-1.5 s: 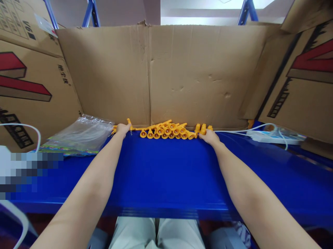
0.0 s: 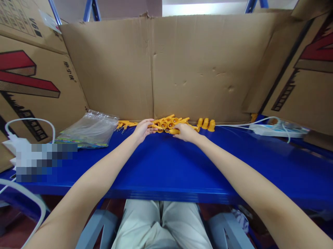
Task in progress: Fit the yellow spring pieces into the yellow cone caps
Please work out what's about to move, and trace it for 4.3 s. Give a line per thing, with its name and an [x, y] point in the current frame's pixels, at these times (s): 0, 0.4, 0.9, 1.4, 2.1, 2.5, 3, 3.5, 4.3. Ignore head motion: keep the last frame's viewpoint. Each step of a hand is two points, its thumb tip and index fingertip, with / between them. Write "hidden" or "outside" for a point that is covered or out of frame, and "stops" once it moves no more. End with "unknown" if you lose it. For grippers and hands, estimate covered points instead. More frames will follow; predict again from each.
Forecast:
yellow T-handle spring piece: [153, 125] [154, 126] [158, 131] [158, 132] [157, 130] [157, 130] [156, 131] [159, 131] [159, 131]
left hand: [153, 124]/[154, 119] [155, 125]/[156, 121] [159, 134]/[161, 130] [157, 135]/[158, 131] [156, 133]/[157, 129] [155, 134]/[155, 129] [157, 135]/[157, 131] [159, 134]/[159, 128] [161, 135]/[160, 129]
right hand: [174, 136]/[173, 133] [172, 136]/[172, 133] [173, 136]/[171, 135] [170, 138]/[167, 135] [173, 124]/[173, 134] [172, 126]/[173, 136] [168, 136]/[166, 131] [168, 133]/[173, 138] [169, 132]/[171, 136]

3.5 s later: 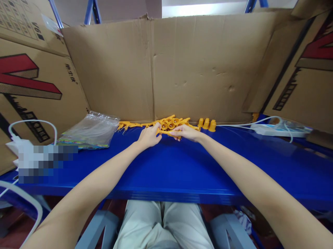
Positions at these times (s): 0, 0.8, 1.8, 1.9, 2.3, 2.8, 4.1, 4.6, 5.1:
yellow T-handle spring piece: [160, 131] [160, 132] [161, 127] [161, 126] [160, 115] [170, 105] [178, 121] stops
yellow cone cap: [174, 134] [174, 134] [175, 129] [174, 128] [177, 113] [177, 109] [176, 123] stops
left hand: [160, 135]/[160, 129] [162, 135]/[161, 130] [160, 132]/[160, 126] [160, 131]/[159, 126] [156, 129]/[154, 116] [154, 133]/[154, 130] [157, 137]/[158, 138] [135, 128]/[133, 124] [135, 127]/[134, 125]
right hand: [169, 134]/[173, 138] [170, 132]/[172, 136] [171, 127]/[172, 128] [170, 126]/[171, 128] [173, 111]/[173, 111] [177, 111]/[172, 107] [208, 129]/[213, 128] [208, 131]/[211, 130] [207, 130]/[210, 130]

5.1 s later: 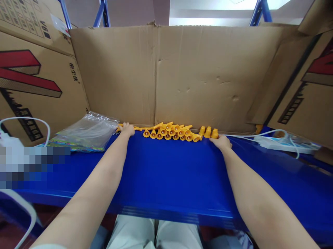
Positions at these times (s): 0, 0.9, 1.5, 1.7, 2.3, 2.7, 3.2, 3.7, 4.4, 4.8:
yellow T-handle spring piece: [131, 128] [139, 111] [146, 127] [150, 129] [154, 132] [156, 140] stops
yellow cone cap: [209, 130] [209, 130] [204, 125] [186, 130] [169, 139] [174, 139] [172, 140] stops
left hand: [134, 130]/[133, 128] [142, 114]/[138, 117] [149, 126]/[148, 122] [151, 127]/[151, 123] [151, 126]/[152, 124] [160, 139]/[160, 136] [155, 144]/[156, 140] [154, 143]/[155, 139] [155, 143]/[155, 140] [159, 142]/[156, 139]

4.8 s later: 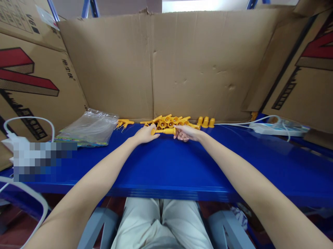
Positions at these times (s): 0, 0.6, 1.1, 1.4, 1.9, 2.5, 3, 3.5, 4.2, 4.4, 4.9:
yellow T-handle spring piece: [155, 131] [155, 131] [155, 132] [155, 131] [155, 131] [184, 104] [177, 116] stops
yellow cone cap: [170, 131] [169, 131] [170, 131] [170, 131] [170, 131] [195, 104] [176, 120] stops
left hand: [159, 135]/[156, 132] [159, 135]/[155, 132] [159, 135]/[156, 131] [159, 135]/[156, 132] [161, 135]/[157, 129] [159, 134]/[160, 130] [160, 135]/[161, 132] [161, 136]/[161, 135] [152, 130]/[152, 131] [135, 129]/[131, 125] [129, 124]/[130, 122]
right hand: [173, 125]/[174, 136] [171, 132]/[172, 131] [175, 122]/[172, 127] [173, 130]/[172, 130] [171, 127]/[170, 126] [195, 103]/[194, 100] [182, 108]/[183, 109] [200, 120]/[198, 119] unknown

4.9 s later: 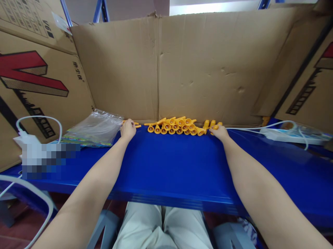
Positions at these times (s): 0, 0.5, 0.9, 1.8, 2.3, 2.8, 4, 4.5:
yellow T-handle spring piece: [134, 126] [136, 125] [135, 126] [138, 125] [135, 120] [143, 122] [152, 127] [155, 131]
yellow cone cap: [213, 124] [213, 124] [213, 124] [213, 125] [213, 127] hidden [179, 126] [175, 132]
left hand: [133, 125]/[135, 123] [141, 124]/[138, 126] [142, 126]/[138, 133] [140, 128]/[138, 129] [137, 121]/[135, 123] [145, 123]/[142, 119] [153, 129]/[153, 123] [156, 134]/[157, 128]

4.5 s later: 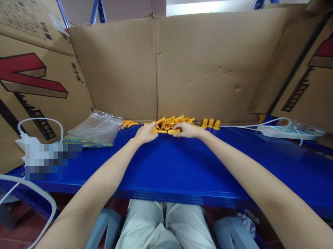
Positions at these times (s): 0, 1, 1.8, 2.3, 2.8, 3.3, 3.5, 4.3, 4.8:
left hand: [156, 133]/[157, 128] [156, 134]/[156, 130] [159, 134]/[156, 129] [159, 134]/[156, 129] [160, 133]/[156, 128] [159, 133]/[155, 128] [159, 134]/[156, 129] [163, 135]/[159, 130] [159, 132]/[158, 128]
right hand: [174, 136]/[172, 134] [172, 126]/[174, 133] [171, 132]/[175, 133] [172, 125]/[175, 135] [173, 123]/[175, 133] [168, 124]/[169, 128] [167, 134]/[166, 132] [170, 134]/[171, 135] [170, 133]/[172, 136]

